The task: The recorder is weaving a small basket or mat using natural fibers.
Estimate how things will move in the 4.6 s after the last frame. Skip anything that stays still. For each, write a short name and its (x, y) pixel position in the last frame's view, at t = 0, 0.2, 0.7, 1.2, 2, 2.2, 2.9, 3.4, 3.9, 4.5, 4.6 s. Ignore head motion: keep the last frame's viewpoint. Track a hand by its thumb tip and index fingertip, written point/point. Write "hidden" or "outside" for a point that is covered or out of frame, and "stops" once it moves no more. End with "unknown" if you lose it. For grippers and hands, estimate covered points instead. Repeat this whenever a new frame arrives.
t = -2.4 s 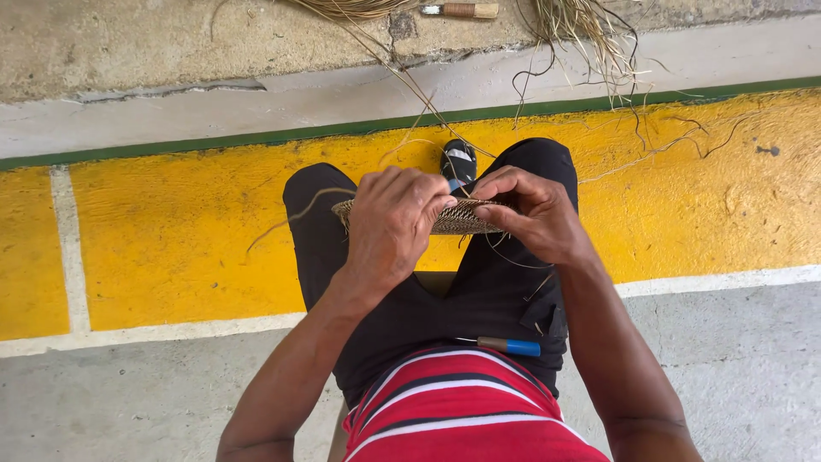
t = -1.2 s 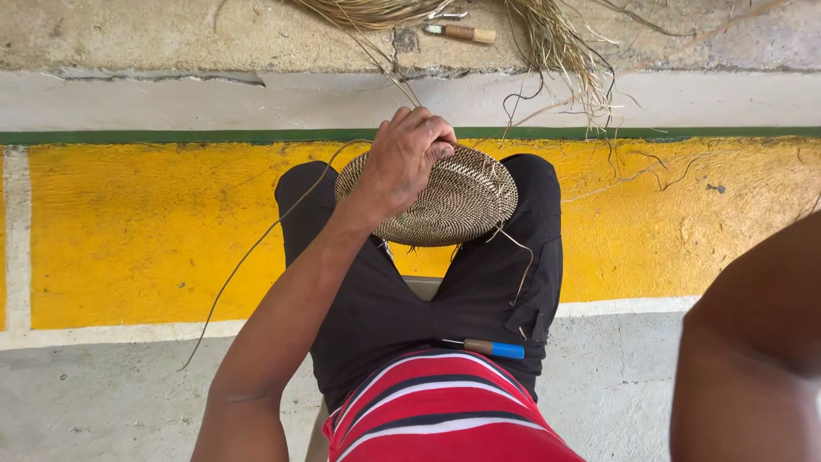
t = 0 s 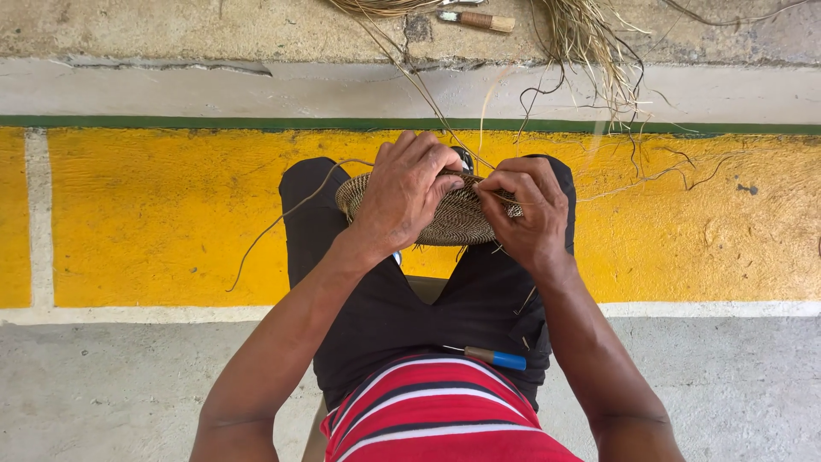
round woven fiber basket: (434, 209) (433, 210) (435, 216) (425, 213) (438, 227) (438, 222) (443, 216) (449, 206) (444, 211) (428, 210) (429, 209)
pale weaving fiber strand: (488, 100) (564, 60) (530, 108) (507, 246) (500, 297) (513, 335) (524, 300) (535, 214) (554, 72) (483, 98) (486, 79)
left hand: (463, 187)/(456, 170) (462, 189)/(455, 173) (466, 201)/(463, 187) (467, 204)/(460, 190) (466, 227)/(462, 213) (465, 222)/(458, 208) (470, 215)/(470, 197) (452, 198)/(456, 189) (454, 196)/(471, 177) (444, 189)/(463, 165) (444, 189)/(464, 165)
right hand: (479, 191)/(486, 184) (477, 193)/(483, 186) (486, 210)/(491, 196) (491, 156)/(494, 154) (513, 125)/(489, 136) (487, 171)/(478, 169) (481, 172)/(470, 167) unknown

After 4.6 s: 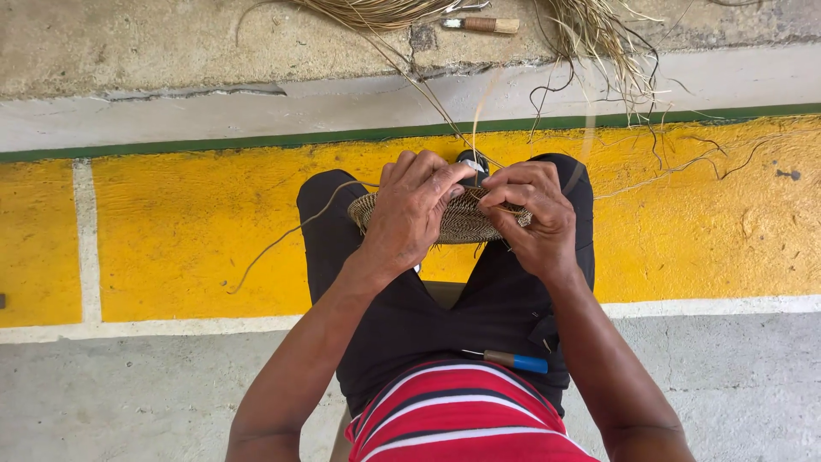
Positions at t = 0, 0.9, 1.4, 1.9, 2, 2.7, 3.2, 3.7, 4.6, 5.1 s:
round woven fiber basket: (441, 216) (448, 232) (449, 240) (457, 238) (453, 229) (445, 237) (443, 217) (451, 213) (456, 240) (454, 229)
pale weaving fiber strand: (490, 85) (482, 265) (482, 304) (506, 344) (513, 332) (537, 276) (472, 119) (480, 90) (565, 183) (546, 147)
left hand: (455, 194)/(473, 170) (465, 234)/(470, 208) (468, 272)/(461, 257) (472, 273)/(445, 259) (472, 274)/(443, 265) (469, 236)/(466, 225) (468, 188)/(465, 181) (483, 178)/(474, 169) (495, 206)/(490, 193) (486, 185)/(483, 180)
right hand: (480, 209)/(484, 201) (506, 202)/(499, 192) (488, 184)/(484, 179) (493, 263)/(503, 251) (490, 254)/(501, 242) (486, 145)/(478, 158) (490, 158)/(487, 144) (536, 150)/(513, 150) (511, 151)/(499, 154) unknown

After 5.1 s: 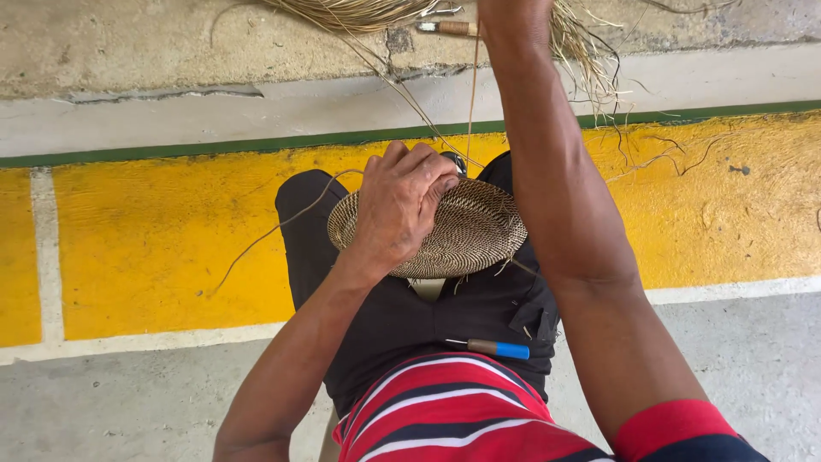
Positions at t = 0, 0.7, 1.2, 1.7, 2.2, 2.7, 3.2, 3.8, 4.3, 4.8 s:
round woven fiber basket: (428, 227) (425, 231) (423, 231) (422, 230) (421, 232) (423, 232) (418, 245) (425, 247) (436, 224) (417, 228)
pale weaving fiber strand: (512, 146) (479, 81) (507, 59) (524, 233) (553, 46) (528, 49) (468, 309) (505, 300) (547, 237) (516, 304)
left hand: (458, 183)/(455, 179) (450, 181)/(464, 172) (444, 190)/(463, 171) (451, 199)/(469, 173) (459, 200)/(446, 183) (459, 204)/(449, 187) (452, 240)/(443, 223) (456, 234)/(453, 218) (451, 205)/(454, 189) (458, 202)/(469, 192)

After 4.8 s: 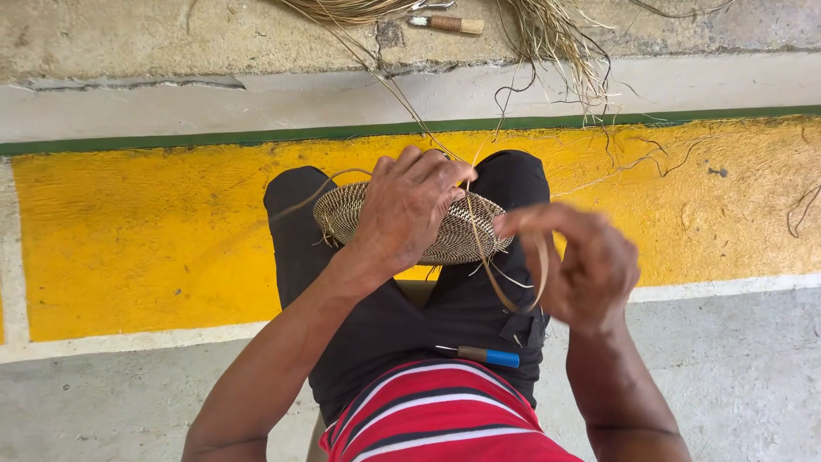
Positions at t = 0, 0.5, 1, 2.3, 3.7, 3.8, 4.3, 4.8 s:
round woven fiber basket: (413, 223) (419, 226) (427, 218) (416, 222) (422, 230) stops
pale weaving fiber strand: (516, 308) (516, 334) (527, 89) (519, 106) (481, 278) (481, 290) (537, 216) (637, 85)
left hand: (456, 197)/(468, 187) (457, 214)/(483, 196) (460, 212)/(484, 195) (443, 195)/(464, 175) (441, 230)/(472, 205) (443, 235)/(474, 209) (447, 223)/(469, 208) (446, 206)/(452, 193)
right hand: (529, 215)/(541, 211) (493, 121)/(485, 135) (611, 43)/(604, 45) (470, 210)/(481, 204) (498, 143)/(477, 129) (486, 184)/(471, 179) unknown

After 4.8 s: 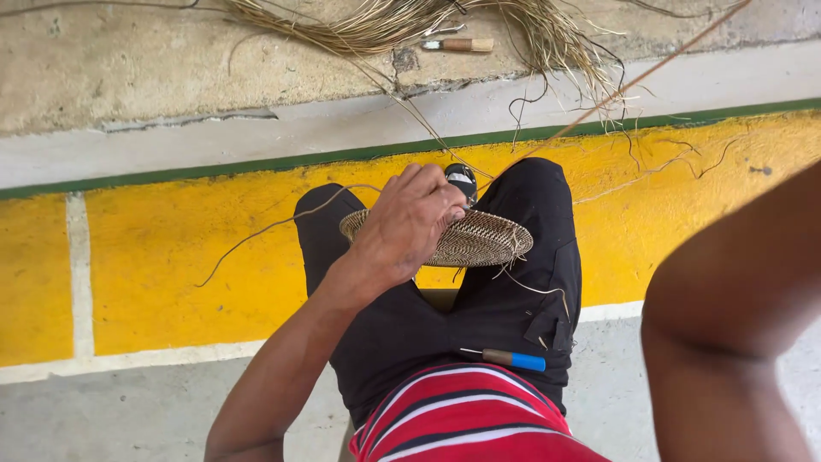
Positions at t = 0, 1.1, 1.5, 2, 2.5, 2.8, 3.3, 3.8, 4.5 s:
pale weaving fiber strand: (616, 94) (561, 129) (490, 344) (477, 334) (485, 349) (479, 329) (486, 202) (485, 298) (433, 147)
left hand: (456, 218)/(462, 206) (449, 215)/(467, 193) (454, 238)/(475, 207) (459, 256)/(474, 222) (452, 262)/(474, 235) (456, 258)/(474, 232) (454, 239)/(473, 221) stops
right hand: (718, 107)/(758, 80) (470, 224)/(477, 216) (491, 221)/(482, 207) (483, 205)/(475, 206) (472, 240)/(460, 233) (481, 154)/(483, 155) (488, 182)/(501, 204) (475, 199)/(468, 199) outside/(411, 12)

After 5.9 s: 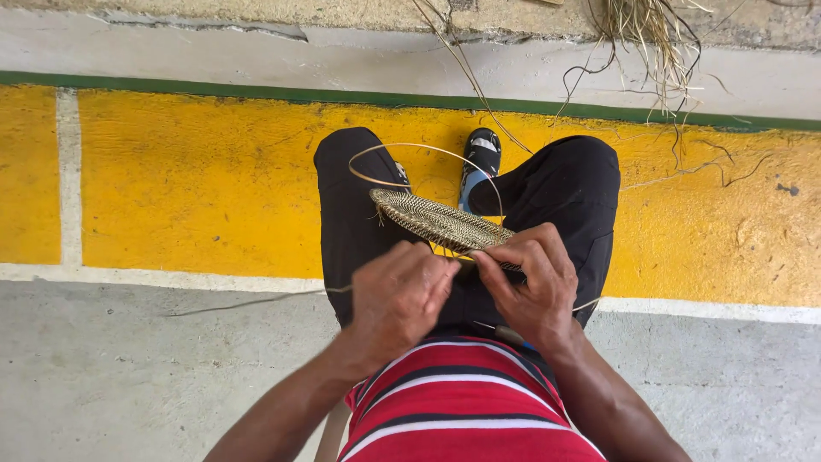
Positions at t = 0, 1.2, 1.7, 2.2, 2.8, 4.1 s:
round woven fiber basket: (452, 226) (458, 222) (449, 228) (454, 229) (463, 231) (471, 234)
pale weaving fiber strand: (417, 145) (417, 145) hidden hidden (453, 193) (453, 220)
left hand: (459, 274)/(442, 278) (449, 250)/(438, 229) (448, 222)/(447, 201) (448, 230)/(446, 214) (464, 228)/(447, 212) (464, 274)/(462, 262)
right hand: (475, 258)/(494, 253) (492, 240)/(494, 214) (486, 243)/(475, 232) (481, 258)/(468, 237) (486, 243)/(476, 228) (508, 277)/(516, 252)

